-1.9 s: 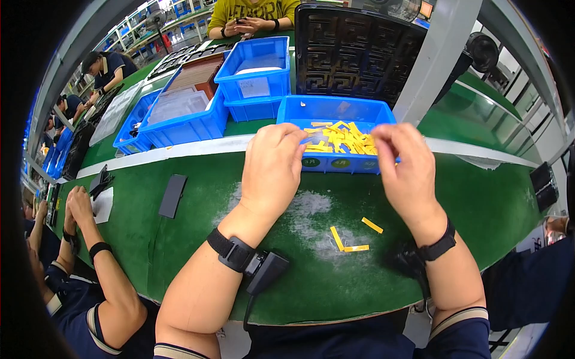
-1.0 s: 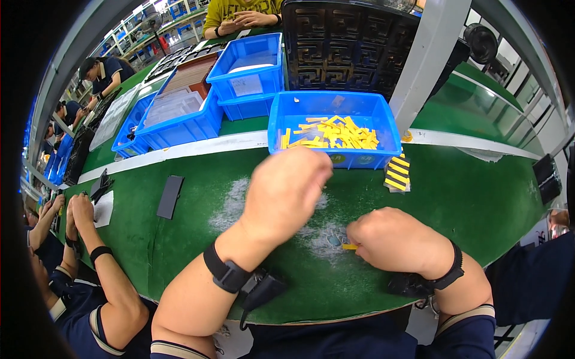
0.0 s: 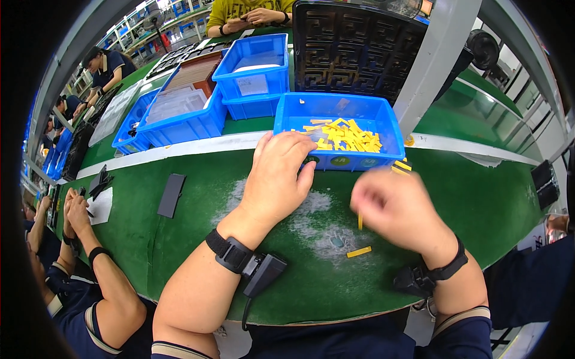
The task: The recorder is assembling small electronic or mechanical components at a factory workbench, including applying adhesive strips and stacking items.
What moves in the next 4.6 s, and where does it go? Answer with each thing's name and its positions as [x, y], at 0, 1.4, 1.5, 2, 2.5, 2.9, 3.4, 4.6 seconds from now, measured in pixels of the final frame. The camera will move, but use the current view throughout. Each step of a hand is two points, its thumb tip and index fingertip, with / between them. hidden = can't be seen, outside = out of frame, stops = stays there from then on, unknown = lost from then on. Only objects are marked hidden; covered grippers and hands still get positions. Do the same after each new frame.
wide stack of yellow-black adhesive sheets: [402, 167] [402, 167] [402, 167] [402, 167] [402, 167] [392, 169] [397, 167] [392, 223]
left hand: [307, 166]/[312, 146] [286, 171]/[294, 147] [285, 170]/[293, 147] [285, 178]/[293, 152] [302, 177]/[308, 149] [301, 180]/[306, 151] [302, 183]/[309, 150] [346, 228]/[362, 208]
right hand: [360, 202]/[363, 202] [330, 263]/[333, 259] [332, 254]/[334, 250] [372, 160]/[376, 145] [429, 146]/[426, 138] [371, 194]/[402, 158] [382, 188]/[406, 147] [391, 240]/[400, 219]

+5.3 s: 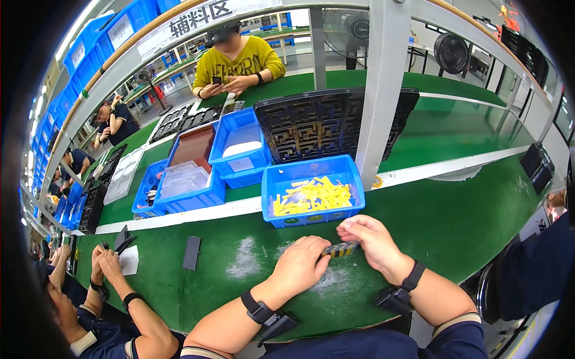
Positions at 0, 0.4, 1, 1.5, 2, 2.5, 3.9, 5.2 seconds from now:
wide stack of yellow-black adhesive sheets: [340, 250] [340, 249] [343, 249] [343, 249] [328, 243] [321, 234] [348, 251] outside
left hand: [327, 259]/[328, 246] [329, 260]/[330, 247] [329, 263]/[332, 251] [328, 261]/[331, 249] [324, 251]/[324, 236] [319, 242]/[316, 230] [324, 266]/[330, 245] outside
right hand: [346, 223]/[341, 227] [372, 201]/[369, 204] [378, 185]/[378, 185] [377, 185]/[379, 182] [345, 231]/[342, 227] [362, 216]/[350, 206] [340, 235]/[333, 222] [336, 264]/[332, 259]

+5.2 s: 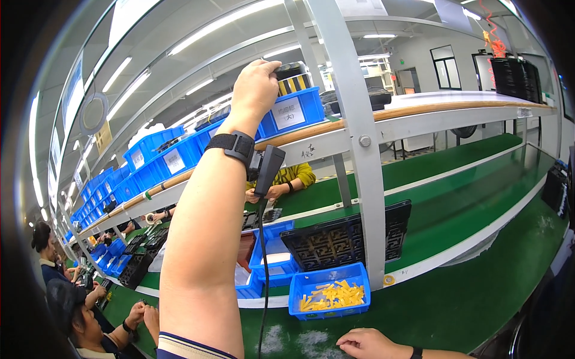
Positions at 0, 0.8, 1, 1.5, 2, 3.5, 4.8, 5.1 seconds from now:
narrow yellow-black adhesive sheet: hidden hidden hidden [179, 134] [284, 279] [329, 334] [342, 344] [341, 343]
left hand: [270, 73]/[276, 63] [169, 139]/[177, 124] [172, 140]/[180, 128] [168, 140]/[173, 131] [257, 280]/[271, 269] [150, 155]/[148, 138] [173, 145]/[183, 140] [179, 139]/[188, 131]
right hand: [344, 347]/[342, 344] [352, 341]/[350, 338] [354, 341]/[352, 339] [355, 342]/[353, 339] [349, 337]/[341, 338] [343, 337]/[340, 335] [354, 343]/[350, 341] [354, 342]/[350, 339]

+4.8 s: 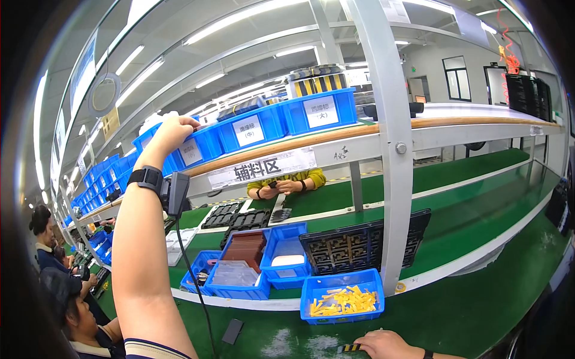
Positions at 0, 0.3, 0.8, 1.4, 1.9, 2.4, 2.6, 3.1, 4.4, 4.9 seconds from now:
narrow yellow-black adhesive sheet: [351, 347] [351, 346] [352, 347] [353, 346] [353, 346] [351, 338] [353, 325] [365, 320] [370, 322] [370, 322]
thick bundle of grey striped adhesive sheets: hidden hidden hidden [204, 117] [188, 96] [247, 276] [306, 333] [344, 351] [349, 356] [340, 358]
yellow rubber band: hidden hidden hidden hidden hidden [224, 290] [287, 344] hidden [345, 358] hidden
left hand: [188, 131]/[199, 127] [195, 126]/[205, 118] [196, 126]/[200, 119] [194, 128]/[196, 117] [189, 113]/[180, 83] [240, 296]/[214, 258] [299, 346]/[290, 321] outside/[341, 337] outside/[348, 343] outside/[342, 346]

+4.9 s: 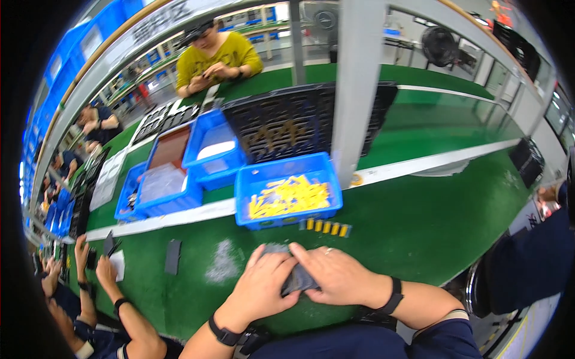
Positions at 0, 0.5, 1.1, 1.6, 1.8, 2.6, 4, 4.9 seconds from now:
thick bundle of grey striped adhesive sheets: [296, 276] [287, 279] [285, 279] [285, 276] [283, 275] hidden [304, 268] [300, 268]
left hand: [294, 293]/[296, 260] [293, 292]/[293, 254] [290, 291]/[292, 257] [281, 291]/[280, 259] [281, 290]/[277, 251] [263, 283]/[267, 248] [288, 289]/[286, 249] [270, 269]/[271, 255]
right hand: [310, 289]/[297, 243] [300, 286]/[288, 242] [299, 285]/[284, 242] [304, 283]/[286, 243] [302, 282]/[284, 242] [291, 279]/[280, 246] [320, 283]/[303, 234] [319, 282]/[303, 233]

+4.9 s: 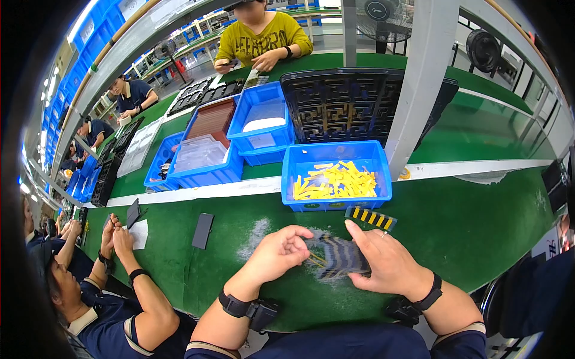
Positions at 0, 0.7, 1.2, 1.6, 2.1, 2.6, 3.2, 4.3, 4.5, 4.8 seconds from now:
thick bundle of grey striped adhesive sheets: [341, 257] [347, 248] [340, 261] [339, 263] [351, 260] [356, 261] stops
yellow rubber band: [314, 258] [293, 247] [304, 202] hidden hidden hidden hidden hidden hidden hidden
left hand: [307, 254]/[310, 239] [278, 242]/[281, 238] [289, 193]/[287, 189] [325, 256]/[322, 203] [340, 277]/[341, 237] [346, 280]/[350, 240] [344, 281]/[351, 240] [346, 279]/[353, 239] stops
right hand: [355, 273]/[351, 221] [355, 267]/[360, 212] [351, 280]/[344, 238] [352, 280]/[343, 238] [368, 243]/[364, 228] [373, 230]/[362, 226] [378, 233]/[365, 226] [381, 226]/[371, 221] [389, 223]/[391, 207] [378, 222]/[378, 211]

